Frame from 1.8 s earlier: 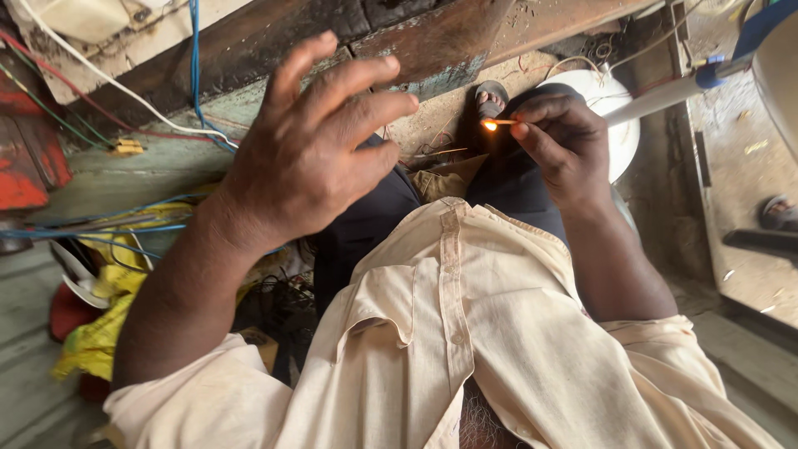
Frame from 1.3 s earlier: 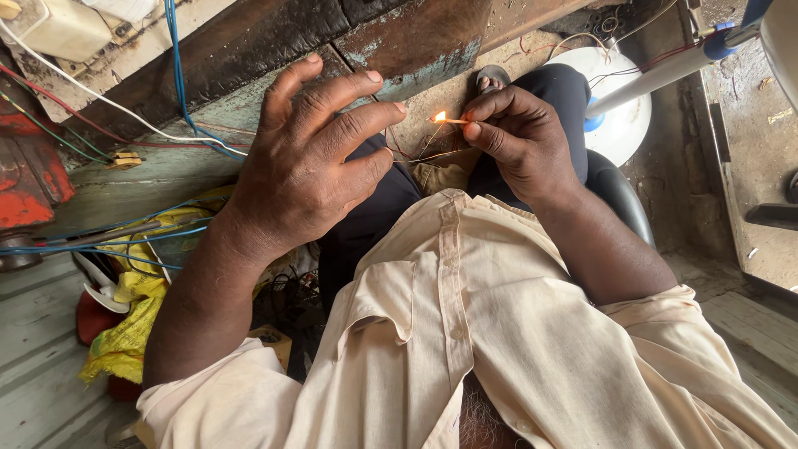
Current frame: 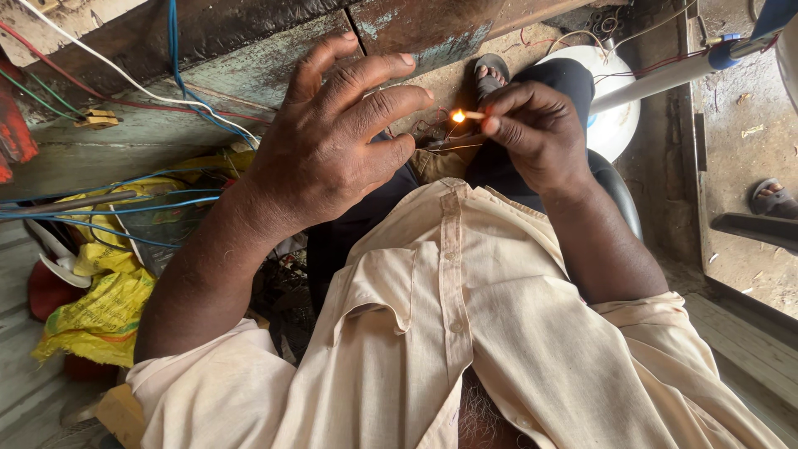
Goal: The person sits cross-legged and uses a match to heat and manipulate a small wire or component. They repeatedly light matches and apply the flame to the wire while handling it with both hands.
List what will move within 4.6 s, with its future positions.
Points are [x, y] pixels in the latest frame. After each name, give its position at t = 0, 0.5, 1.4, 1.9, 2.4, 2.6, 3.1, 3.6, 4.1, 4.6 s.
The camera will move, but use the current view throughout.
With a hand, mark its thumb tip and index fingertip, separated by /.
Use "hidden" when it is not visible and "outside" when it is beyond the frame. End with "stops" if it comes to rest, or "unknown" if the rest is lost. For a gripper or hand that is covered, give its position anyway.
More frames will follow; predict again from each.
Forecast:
wooden matchstick: [471, 115] [481, 114] [476, 136] [460, 140] [447, 143] [444, 144] [456, 142] [485, 132] [461, 131] [434, 86]
thin copper wire: [446, 148] [443, 148] [430, 140] [430, 141] [426, 145] [425, 145] [425, 144] [416, 140] [421, 120] [435, 120]
left hand: [401, 150]/[392, 148] [398, 149]/[388, 150] [386, 141]/[378, 146] [385, 143]/[382, 144] [392, 148]/[387, 149] [392, 150]/[389, 150] [386, 151]/[384, 152] [377, 149]/[374, 147] [403, 125]/[395, 125] [422, 109]/[410, 111]
right hand: [490, 122]/[496, 111] [497, 122]/[503, 113] [493, 144]/[501, 136] [477, 150]/[483, 142] [465, 146]/[480, 119] [463, 147]/[477, 120] [478, 142]/[493, 119] [508, 135]/[526, 119] [482, 135]/[504, 120] [454, 97]/[482, 87]

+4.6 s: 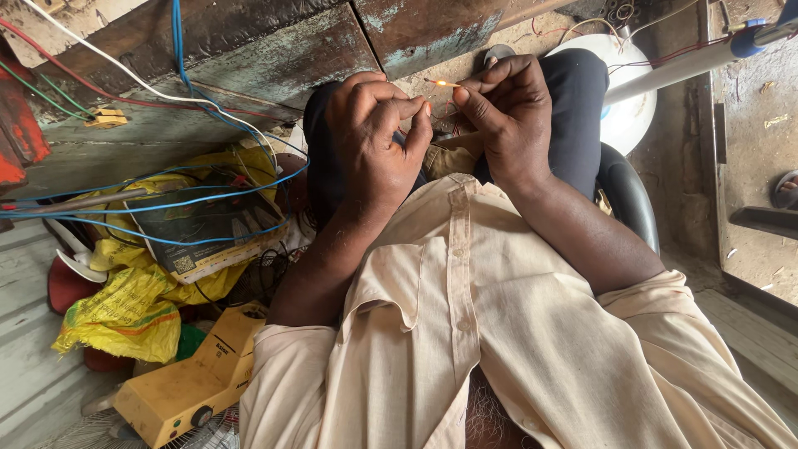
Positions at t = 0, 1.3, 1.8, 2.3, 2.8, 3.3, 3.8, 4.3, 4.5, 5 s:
wooden matchstick: [441, 82] [430, 85] [476, 82] hidden hidden hidden hidden hidden hidden hidden
thin copper wire: [443, 117] [437, 114] [434, 123] [430, 132] [427, 141] [437, 140] [439, 143] [444, 137] [443, 135] [436, 132]
left hand: [429, 107]/[417, 109] [428, 103]/[414, 105] [416, 119]/[401, 120] [395, 150]/[385, 149] [430, 154]/[418, 145] [441, 154]/[426, 148] [435, 155]/[421, 153] [423, 153]/[410, 153] [420, 150]/[406, 150] [408, 140]/[399, 137]
right hand: [462, 94]/[490, 83] [449, 95]/[477, 81] [492, 91]/[517, 81] [490, 114]/[499, 85] [445, 141]/[435, 132] [448, 142]/[438, 133] [456, 137]/[451, 130] [483, 118]/[479, 113] [483, 122]/[478, 119] [472, 130]/[470, 129]

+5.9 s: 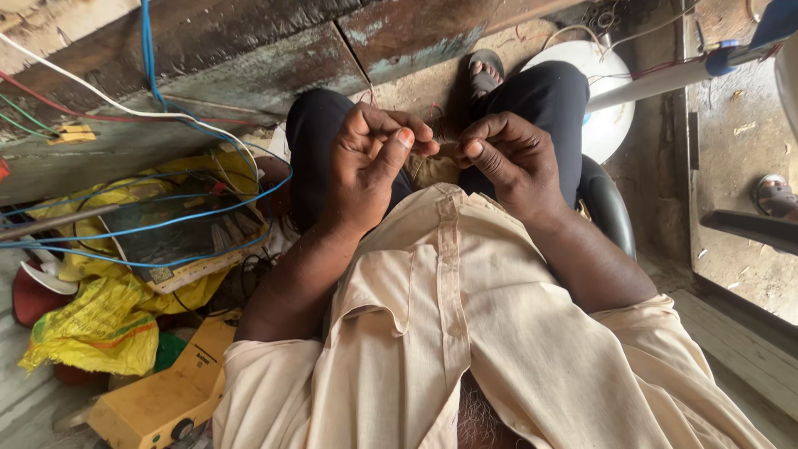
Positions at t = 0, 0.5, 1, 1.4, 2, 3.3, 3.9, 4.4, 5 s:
thin copper wire: [443, 141] [439, 123] hidden hidden hidden hidden hidden hidden hidden
small matchbox: hidden hidden hidden hidden hidden hidden [433, 137] [444, 161] [421, 160]
left hand: [404, 137]/[398, 136] [414, 110]/[403, 108] [363, 37]/[334, 4] [345, 40]/outside [348, 29]/outside [442, 166]/[438, 110] [430, 140]/[421, 117] [417, 137]/[412, 132] [434, 168]/[434, 158]
right hand: [471, 148]/[469, 146] [462, 135]/[463, 133] [431, 41]/[432, 51] [398, 12]/[397, 27] [441, 34]/[430, 39] outside [442, 176]/[459, 142] [449, 166]/[464, 153] [444, 166]/[440, 154]

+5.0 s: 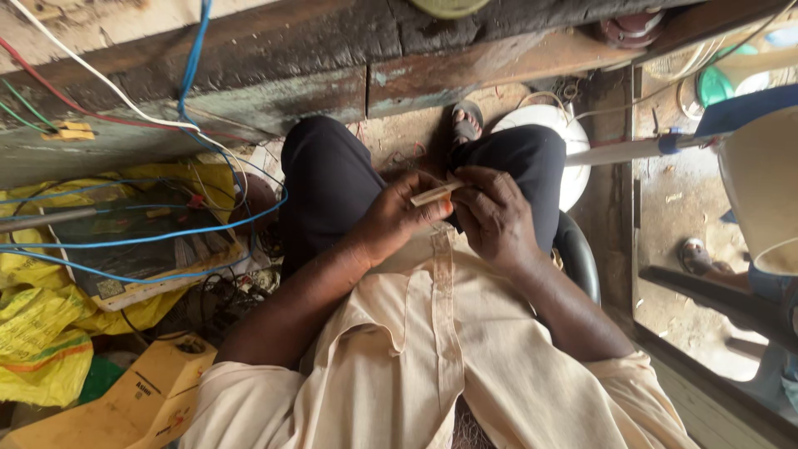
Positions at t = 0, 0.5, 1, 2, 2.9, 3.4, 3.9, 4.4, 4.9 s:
small matchbox: [435, 195] [433, 202] [434, 201] [463, 193] [474, 197] hidden hidden hidden hidden
wooden matchstick: hidden hidden [492, 196] [485, 228] [492, 179] [556, 162] [564, 169] [527, 169] [498, 189]
left hand: [447, 203]/[445, 194] [454, 210]/[451, 194] [450, 210]/[445, 181] [469, 207]/[462, 154] [477, 217]/[475, 160] [540, 111]/[537, 78] unknown
right hand: [455, 202]/[454, 191] [450, 210]/[453, 191] [496, 201]/[501, 191] [491, 229]/[497, 232] [517, 196]/[513, 196] [565, 176]/[570, 171] [575, 177]/[576, 172] [546, 171]/[549, 162] [515, 189]/[514, 178]

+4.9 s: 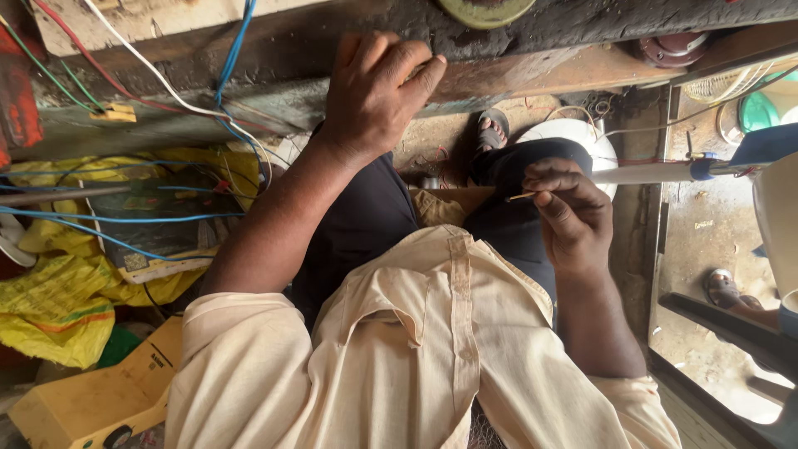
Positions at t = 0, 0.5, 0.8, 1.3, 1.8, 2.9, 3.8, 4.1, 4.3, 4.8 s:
thin copper wire: hidden [459, 181] [462, 181] [490, 221] [481, 226] [479, 207] stops
wooden matchstick: [524, 196] [512, 217] [512, 213] [503, 244] [496, 246] [530, 208] [501, 213] stops
left hand: [433, 75]/[443, 59] [467, 213]/[488, 204] [467, 222]/[484, 208] [495, 198]/[504, 184] [484, 199]/[484, 192] [462, 166]/[455, 169] [475, 172]/[460, 175] stops
right hand: [542, 197]/[541, 186] [531, 204]/[527, 201] [529, 205]/[524, 202] [518, 244]/[509, 242] [509, 244]/[497, 239] [545, 209]/[545, 203] [513, 211]/[513, 205] stops

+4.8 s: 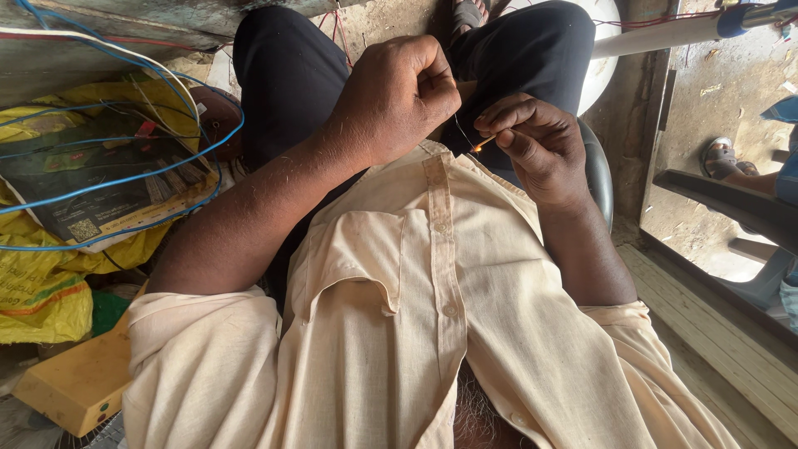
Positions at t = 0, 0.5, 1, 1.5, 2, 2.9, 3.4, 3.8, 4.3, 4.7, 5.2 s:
thin copper wire: [464, 133] [464, 136] [460, 132] [476, 105] [473, 77] [466, 83] [464, 90] [465, 92] [468, 97] [463, 100] [445, 89]
wooden matchstick: [486, 141] [493, 134] [475, 143] [542, 93] [502, 105] [488, 106] [483, 94] [486, 94] [470, 98] [466, 99] [507, 117]
left hand: [453, 87]/[435, 92] [451, 86]/[433, 94] [451, 85]/[431, 90] [447, 69]/[439, 71] [427, 76]/[419, 61] [421, 84]/[414, 73] [424, 92]/[420, 78] [427, 93]/[421, 83] [435, 97]/[431, 84] [435, 96]/[429, 84] [403, 77]/[401, 65]
right hand: [499, 136]/[496, 130] [508, 129]/[506, 123] [492, 138]/[489, 130] [558, 100]/[558, 95] [518, 121]/[526, 112] [510, 114]/[510, 106] [508, 105]/[508, 97] [508, 107]/[509, 96] [496, 110]/[493, 101] [492, 107]/[489, 99] [529, 125]/[531, 117]

